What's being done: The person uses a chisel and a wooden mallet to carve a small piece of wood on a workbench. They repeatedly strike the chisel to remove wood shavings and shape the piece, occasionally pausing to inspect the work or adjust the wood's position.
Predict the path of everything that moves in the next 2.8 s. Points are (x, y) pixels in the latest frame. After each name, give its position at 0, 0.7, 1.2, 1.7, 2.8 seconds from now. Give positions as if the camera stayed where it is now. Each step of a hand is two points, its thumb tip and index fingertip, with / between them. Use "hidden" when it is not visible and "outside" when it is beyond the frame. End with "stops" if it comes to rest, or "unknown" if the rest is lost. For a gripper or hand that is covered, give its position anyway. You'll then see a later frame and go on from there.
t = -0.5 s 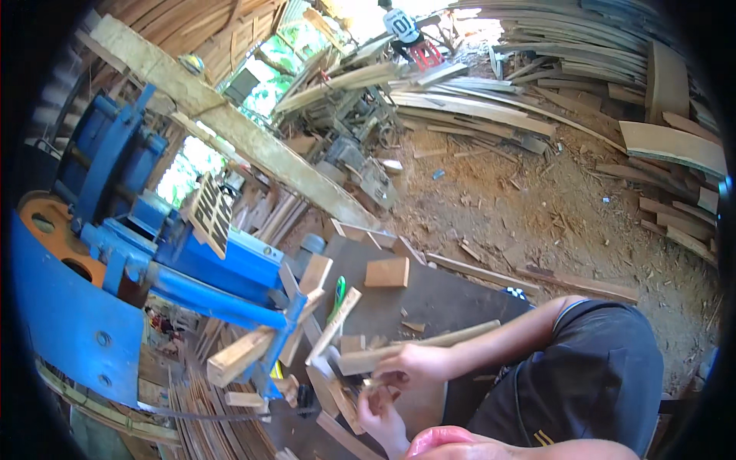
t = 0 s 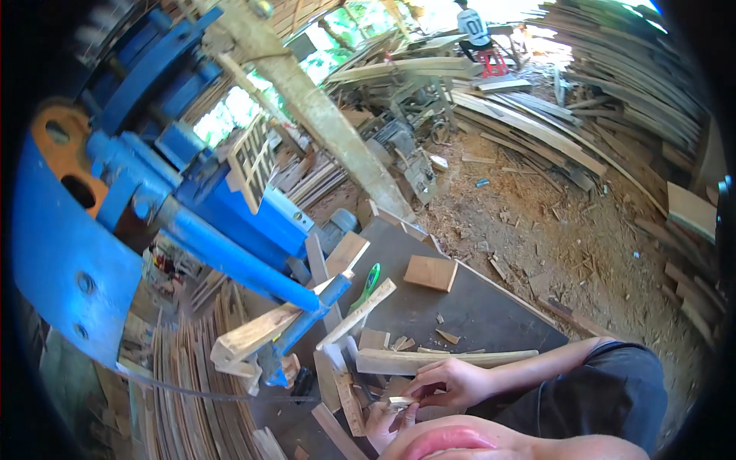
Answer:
small carved wood piece: (401, 402) (414, 412) (412, 443) (429, 454) outside
left hand: (416, 405)/(405, 402) (429, 422)/(421, 415) (424, 453)/(421, 444) outside/(440, 456) outside/(408, 457)
right hand: (422, 406)/(405, 396) (439, 418)/(408, 413) (438, 438)/(408, 443) outside/(455, 451) (547, 16)/outside

